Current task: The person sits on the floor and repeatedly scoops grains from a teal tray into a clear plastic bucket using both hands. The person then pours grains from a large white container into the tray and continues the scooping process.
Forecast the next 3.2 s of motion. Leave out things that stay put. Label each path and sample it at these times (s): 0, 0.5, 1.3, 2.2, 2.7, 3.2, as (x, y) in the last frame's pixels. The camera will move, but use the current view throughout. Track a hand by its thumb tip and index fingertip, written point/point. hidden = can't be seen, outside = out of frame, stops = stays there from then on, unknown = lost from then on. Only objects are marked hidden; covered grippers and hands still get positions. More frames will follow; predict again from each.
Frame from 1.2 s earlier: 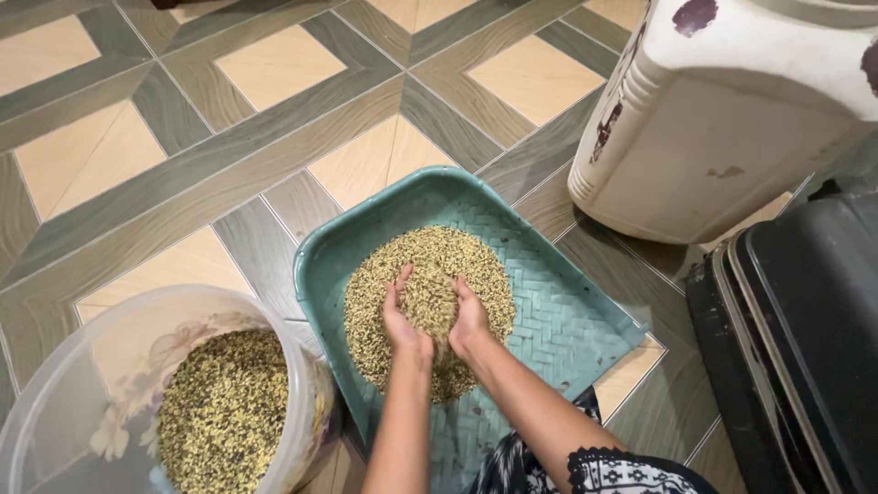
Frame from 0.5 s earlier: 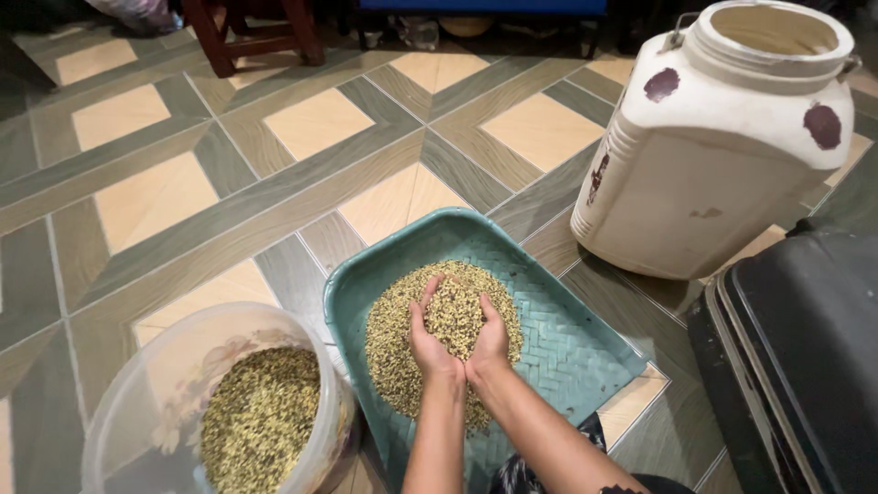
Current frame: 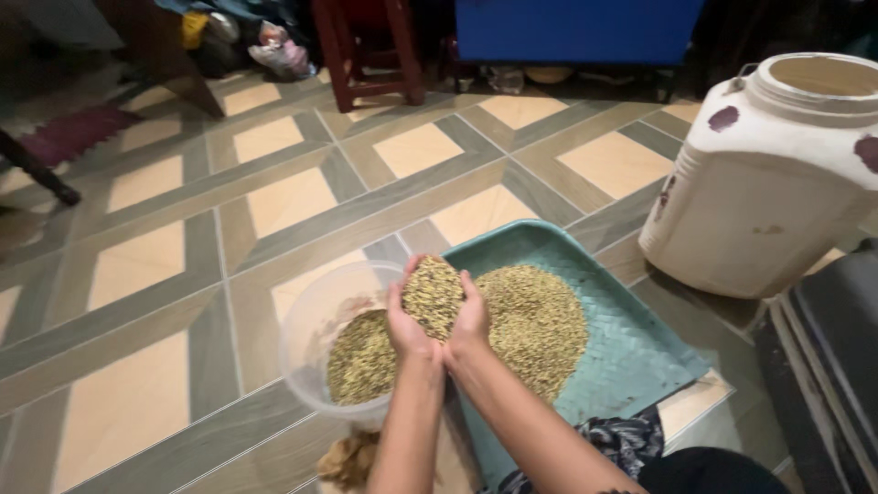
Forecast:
handful of yellow-green grains: (434, 295) (351, 332) hidden hidden hidden hidden
left hand: (393, 284)/(416, 258) (346, 305)/(348, 296) (514, 295)/(506, 276) (493, 281)/(514, 278) (515, 285)/(527, 284) (519, 273)/(522, 269)
right hand: (463, 274)/(435, 266) (361, 297)/(363, 303) (563, 285)/(560, 280) (567, 300)/(546, 298) (559, 285)/(540, 285) (543, 280)/(537, 280)

